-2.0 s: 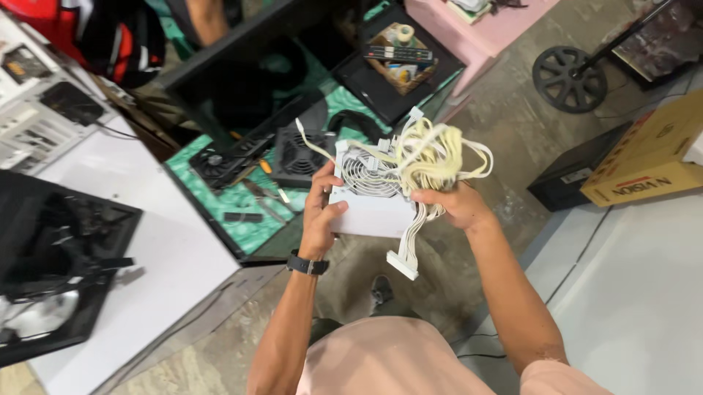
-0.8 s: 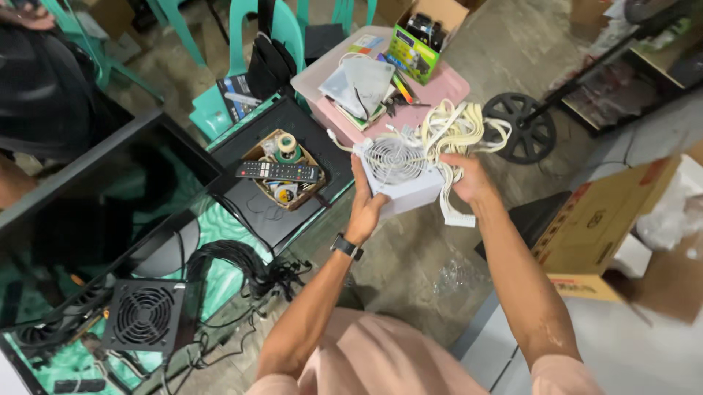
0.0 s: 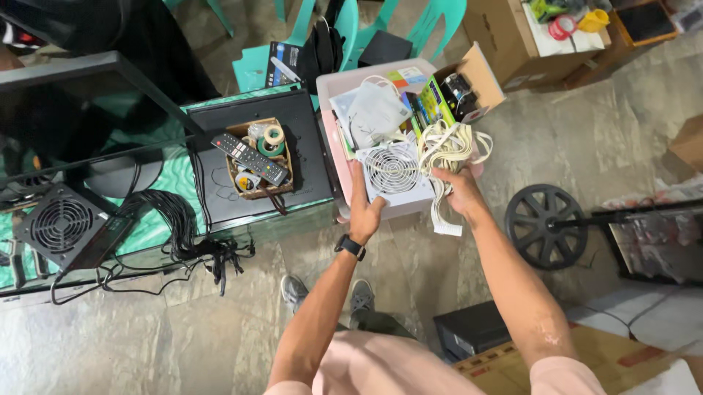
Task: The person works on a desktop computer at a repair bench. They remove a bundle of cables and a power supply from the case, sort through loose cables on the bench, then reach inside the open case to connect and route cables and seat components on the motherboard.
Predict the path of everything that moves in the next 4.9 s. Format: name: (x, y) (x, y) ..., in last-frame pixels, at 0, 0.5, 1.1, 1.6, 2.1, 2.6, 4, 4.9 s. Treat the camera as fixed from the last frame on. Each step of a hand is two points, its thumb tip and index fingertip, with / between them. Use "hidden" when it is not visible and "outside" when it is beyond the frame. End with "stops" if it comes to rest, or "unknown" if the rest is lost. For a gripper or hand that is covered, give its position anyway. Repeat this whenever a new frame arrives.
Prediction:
left hand: (384, 199)/(358, 159) (359, 170)/(347, 156) (353, 176)/(348, 163) (272, 221)/(275, 214) (74, 325)/(80, 315) outside outside outside
right hand: (433, 168)/(436, 146) (422, 164)/(425, 148) (444, 146)/(454, 136) (287, 217)/(282, 209) (88, 298)/(90, 290) outside outside outside

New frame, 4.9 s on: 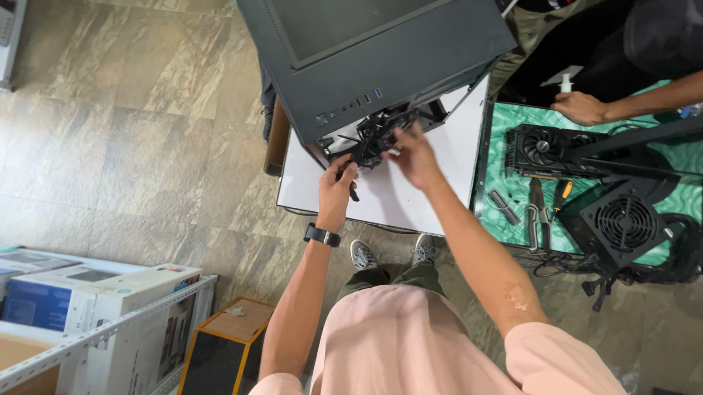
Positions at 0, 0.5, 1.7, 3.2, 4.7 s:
dark gray computer case: (373, 66) (373, 66) (365, 72) (366, 90) (366, 90)
black internal case wires: (371, 143) (374, 146) (385, 153) stops
left hand: (352, 166)/(354, 156) (354, 150)/(381, 141) (333, 163)/(332, 152) (541, 244)/(536, 232) (583, 266)/(558, 282)
right hand: (397, 129)/(397, 116) (390, 138)/(380, 140) (453, 86)/(462, 70) (626, 230)/(636, 227) (599, 243)/(628, 221)

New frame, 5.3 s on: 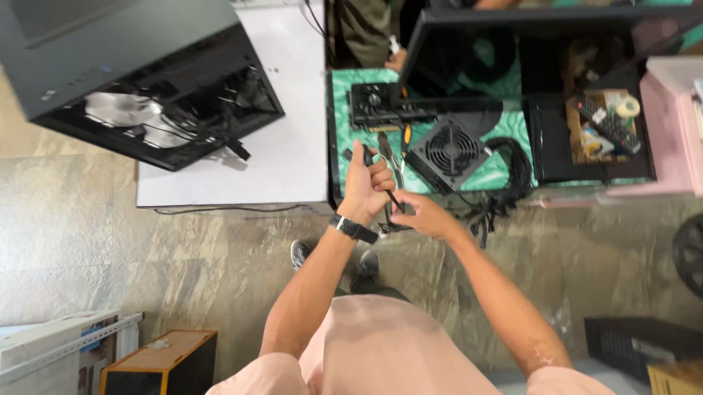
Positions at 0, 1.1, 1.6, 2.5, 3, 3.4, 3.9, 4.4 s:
black power supply: (449, 153) (449, 153) (449, 153) (449, 153) (449, 153) (449, 153) (452, 154) (463, 164)
black power cord with plug: (387, 189) (284, 73) (307, 80) (352, 101) (357, 107) (359, 117) stops
left hand: (356, 142)/(373, 156) (257, 146)/(263, 160) (249, 49)/(261, 72) (319, 65)/(315, 63) (345, 102)/(323, 84) (401, 137)/(399, 123) (453, 155)/(422, 148) (466, 146)/(434, 132)
right hand: (392, 219)/(393, 210) outside (312, 84)/(305, 84) (339, 95)/(354, 90) (362, 106)/(370, 96) (421, 119)/(427, 114) (503, 130)/(500, 143) (501, 136)/(505, 141)

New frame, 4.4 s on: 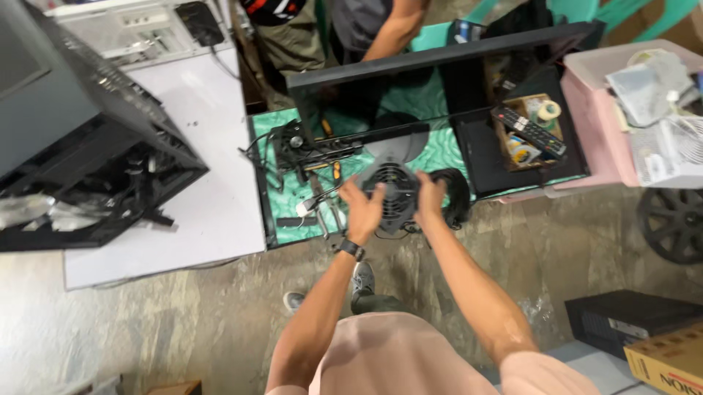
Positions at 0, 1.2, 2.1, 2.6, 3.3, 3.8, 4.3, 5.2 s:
black power supply: (390, 194) (237, 266) (165, 242) stops
bundle of black power supply cables: (454, 197) (308, 267) (254, 238) (259, 243) (260, 230) (259, 241) (255, 252) (250, 235)
left hand: (386, 179)/(355, 166) (216, 259)/(189, 241) (149, 236)/(119, 221) (195, 248)/(174, 226) (257, 280)/(255, 268) (273, 257)/(252, 245) (217, 251)/(234, 233) (241, 248)/(260, 249)
right hand: (419, 162)/(429, 163) (267, 258)/(276, 257) (198, 233)/(206, 232) (227, 221)/(235, 223) (261, 236)/(269, 216) (236, 226)/(247, 220) (276, 263)/(269, 258) (234, 207)/(237, 205)

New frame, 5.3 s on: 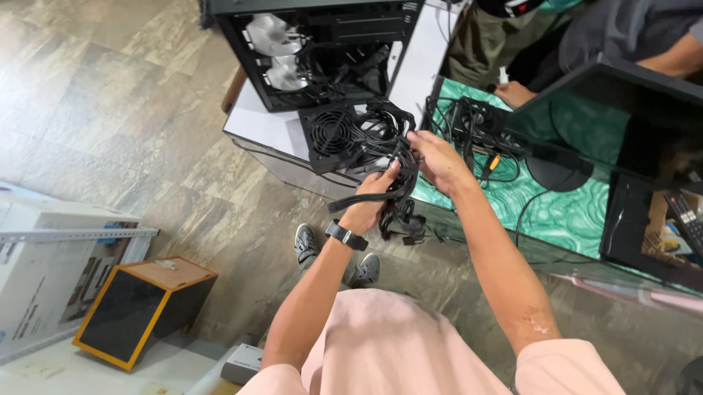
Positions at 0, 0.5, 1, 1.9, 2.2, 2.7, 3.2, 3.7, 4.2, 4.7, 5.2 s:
bundle of black power supply cables: (398, 159) (394, 150) (389, 149) (376, 139) (377, 138) (372, 130) (373, 130) (385, 146) (385, 149) (383, 143) (381, 138)
left hand: (395, 164)/(403, 179) (401, 162)/(386, 138) (370, 132)/(374, 141) (341, 127)/(348, 135) (343, 125)/(347, 129) (344, 125)/(350, 130) (371, 137)/(376, 137) (400, 161)/(406, 169) (389, 170)/(400, 174) (361, 151)/(368, 156) (363, 135)/(368, 137)
right hand: (410, 135)/(404, 133) (420, 148)/(412, 142) (431, 175)/(413, 156) (426, 147)/(421, 143) (428, 143)/(422, 134) (405, 159)/(397, 133) (415, 129)/(418, 105) (430, 109)/(433, 102) (459, 102)/(458, 84) (427, 135)/(429, 118) (401, 187)/(394, 167)

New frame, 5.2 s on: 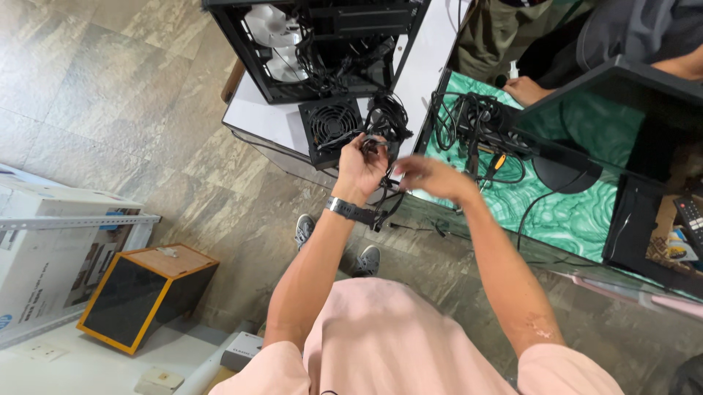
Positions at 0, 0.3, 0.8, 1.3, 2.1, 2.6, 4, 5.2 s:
bundle of black power supply cables: (382, 134) (383, 131) (376, 125) (373, 118) (370, 121) (363, 125) (363, 127) (355, 133)
left hand: (363, 130)/(369, 133) (369, 118)/(372, 118) (343, 74)/(347, 67) (325, 64)/(343, 68) (357, 138)/(347, 113) (393, 147)/(393, 126) (389, 168)/(395, 152) (438, 181)/(433, 157)
right hand: (401, 186)/(395, 164) (392, 187)/(387, 169) (386, 198)/(376, 183) (360, 180)/(355, 169) (413, 140)/(407, 126) (411, 145)/(414, 128) (435, 134)/(432, 128) (447, 144)/(439, 142)

